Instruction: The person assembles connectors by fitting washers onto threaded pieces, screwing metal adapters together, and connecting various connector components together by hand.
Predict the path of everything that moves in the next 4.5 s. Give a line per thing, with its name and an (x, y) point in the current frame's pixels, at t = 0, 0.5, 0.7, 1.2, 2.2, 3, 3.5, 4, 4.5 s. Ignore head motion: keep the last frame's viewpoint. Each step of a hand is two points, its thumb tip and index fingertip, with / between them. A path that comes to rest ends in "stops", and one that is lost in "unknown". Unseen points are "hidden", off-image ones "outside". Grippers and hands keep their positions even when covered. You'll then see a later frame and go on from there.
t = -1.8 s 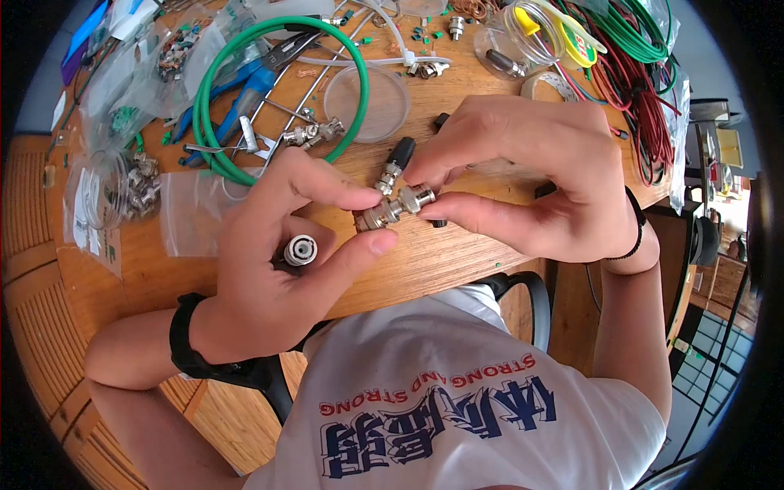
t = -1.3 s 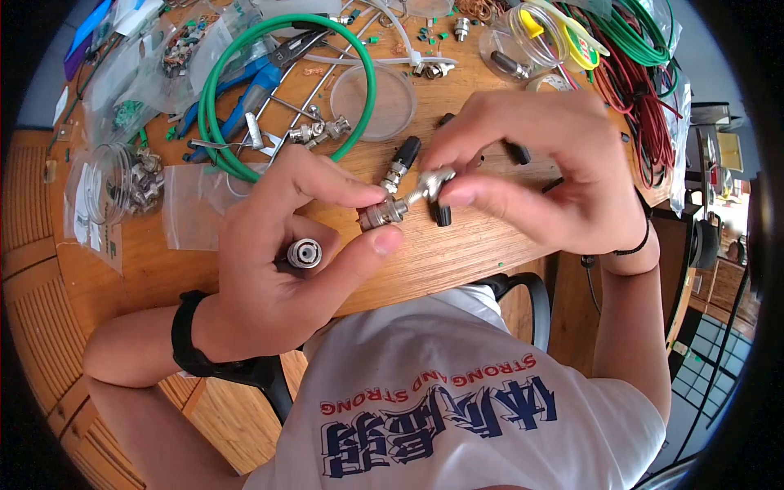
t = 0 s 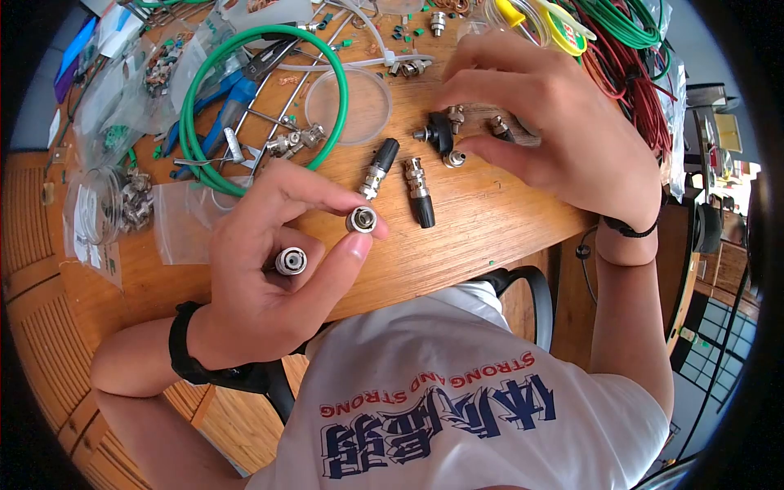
silver threaded connector adapter: (361, 220) (367, 219) (366, 219) (363, 218) (360, 225) (355, 214) (350, 200) (357, 203) (362, 216)
BNC plug with black sleeve: (290, 261) (293, 259) (292, 259) (286, 262) (277, 263) (275, 258) (274, 248) (280, 249) (278, 255)
black wing knob screw: (439, 132) (439, 130) (438, 133) (428, 192) (403, 211) (400, 193) (389, 180) (399, 195) (412, 213)
left hand: (336, 240)/(339, 209) (340, 236)/(340, 201) (339, 235)/(339, 200) (348, 239)/(340, 197) (348, 247)/(339, 217) (349, 238)/(334, 202) (337, 227)/(328, 197) (347, 228)/(338, 199) (356, 234)/(342, 202)
right hand: (476, 135)/(457, 99) (465, 140)/(437, 105) (465, 142)/(443, 111) (444, 220)/(431, 174) (420, 238)/(398, 188) (441, 211)/(421, 151) (460, 184)/(449, 177) (399, 224)/(409, 180) (415, 246)/(398, 192)

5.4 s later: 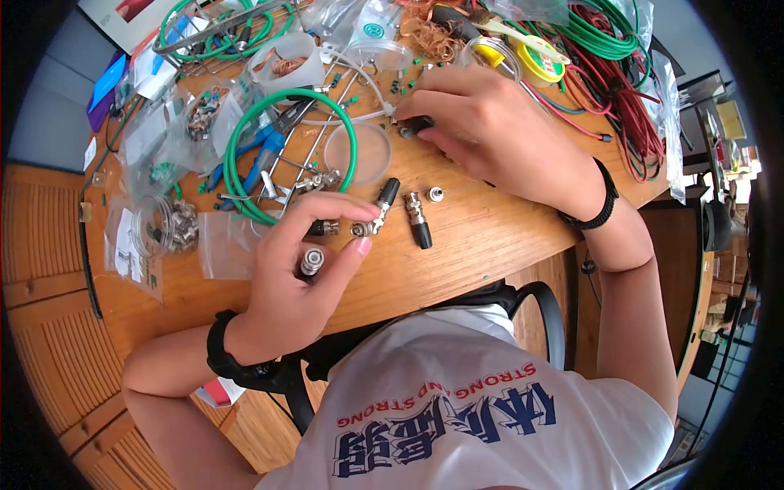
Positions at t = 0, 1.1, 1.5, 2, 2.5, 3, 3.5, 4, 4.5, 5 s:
silver threaded connector adapter: (363, 229) (337, 248) (383, 253) (392, 262) (396, 254) (395, 257) (359, 225) (349, 234) stops
BNC plug with black sleeve: (311, 261) (317, 269) (338, 285) (336, 290) (335, 283) (337, 286) (307, 269) stops
BNC plug with black sleeve: (418, 220) (395, 242) (381, 257) (365, 273) (365, 266) (369, 269) (348, 240) (340, 252) stops
left hand: (356, 242)/(361, 217) (350, 260)/(353, 260) (386, 278)/(374, 266) (382, 287)/(369, 274) (387, 284)/(370, 267) (385, 281)/(368, 270) (342, 246)/(343, 265) (340, 253)/(339, 272) stops
right hand: (438, 135)/(418, 117) (408, 283)/(395, 209) (389, 288)/(396, 233) (402, 275)/(398, 242) (399, 275)/(403, 237) (407, 277)/(407, 235) (474, 301)/(430, 324) (498, 241)/(465, 247) (494, 237)/(465, 239) (486, 242)/(456, 244)

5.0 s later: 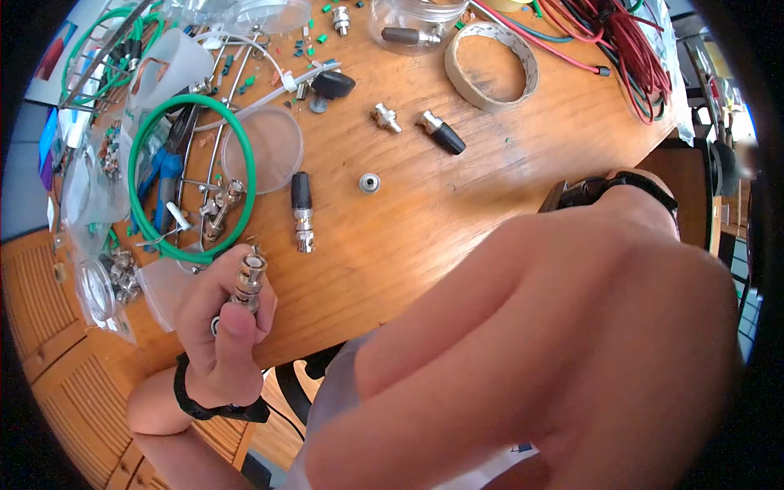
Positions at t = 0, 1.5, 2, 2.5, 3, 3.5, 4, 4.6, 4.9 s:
BNC plug with black sleeve: (245, 296) (243, 295) (246, 288) (259, 286) stops
left hand: (232, 321)/(266, 308) (224, 315)/(268, 291) (227, 312)/(268, 285) (251, 297)/(261, 319) (250, 297)/(259, 321) (251, 297)/(259, 319) (251, 292)/(262, 318) (247, 290)/(260, 312) (240, 295)/(267, 288)
right hand: (411, 300)/(351, 317) (421, 300)/(379, 298) (404, 320)/(360, 317) (301, 146)/(279, 108) (351, 204)/(323, 163) (375, 150)/(366, 114) outside outside outside

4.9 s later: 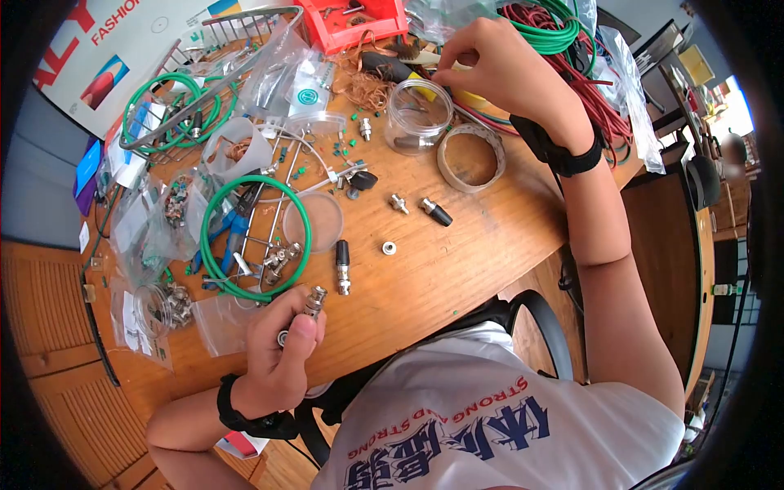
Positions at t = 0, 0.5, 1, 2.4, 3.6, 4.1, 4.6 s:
silver threaded connector adapter: (316, 296) (317, 295) (324, 290) (310, 281) (322, 283) (333, 293) (336, 287)
BNC plug with black sleeve: (283, 338) (283, 337) (293, 332) (283, 324) (296, 323) (299, 331) (301, 328)
BNC plug with black sleeve: (310, 311) (310, 310) (318, 304) (305, 294) hidden (321, 309) (325, 303)
clear plastic jar: (418, 118) (409, 126) (364, 150) (401, 151) (401, 151) (402, 143) (392, 142)
short connector with black sleeve: (412, 142) (394, 144) (369, 148) (402, 177) (402, 177) hidden hidden
left hand: (304, 316)/(316, 318) (305, 311)/(311, 336) (316, 310)/(320, 329) (298, 300)/(312, 325) (316, 304)/(320, 323) (329, 315)/(318, 323) (329, 312)/(317, 322)
right hand: (445, 70)/(447, 65) (423, 100)/(436, 88) (393, 123)/(399, 107) (415, 447)/(413, 437) (443, 408)/(449, 393) (442, 176)/(416, 153) (420, 170)/(400, 154)

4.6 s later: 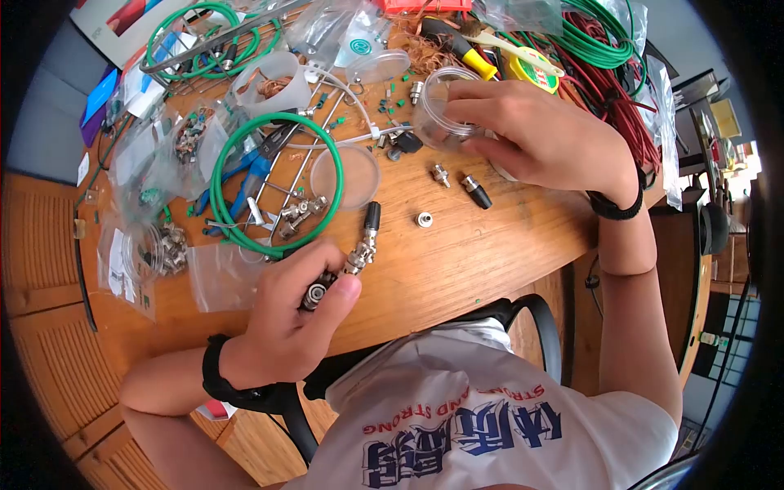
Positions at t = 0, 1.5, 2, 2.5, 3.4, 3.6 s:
BNC plug with black sleeve: (315, 294) (308, 291) (308, 291) (310, 290) (335, 274) (334, 277)
short connector with black sleeve: hidden (475, 111) (483, 93) (466, 160) (452, 152) (452, 152)
left hand: (351, 280)/(333, 290) (348, 278)/(330, 289) (340, 274)/(335, 290) (349, 278)/(334, 283) (363, 272)/(352, 280) (366, 272)/(356, 275)
right hand: (474, 145)/(456, 124) (480, 133)/(463, 108) (492, 113)/(481, 86) (485, 172)/(481, 150) (708, 230)/(706, 221) (708, 239)/(707, 230)

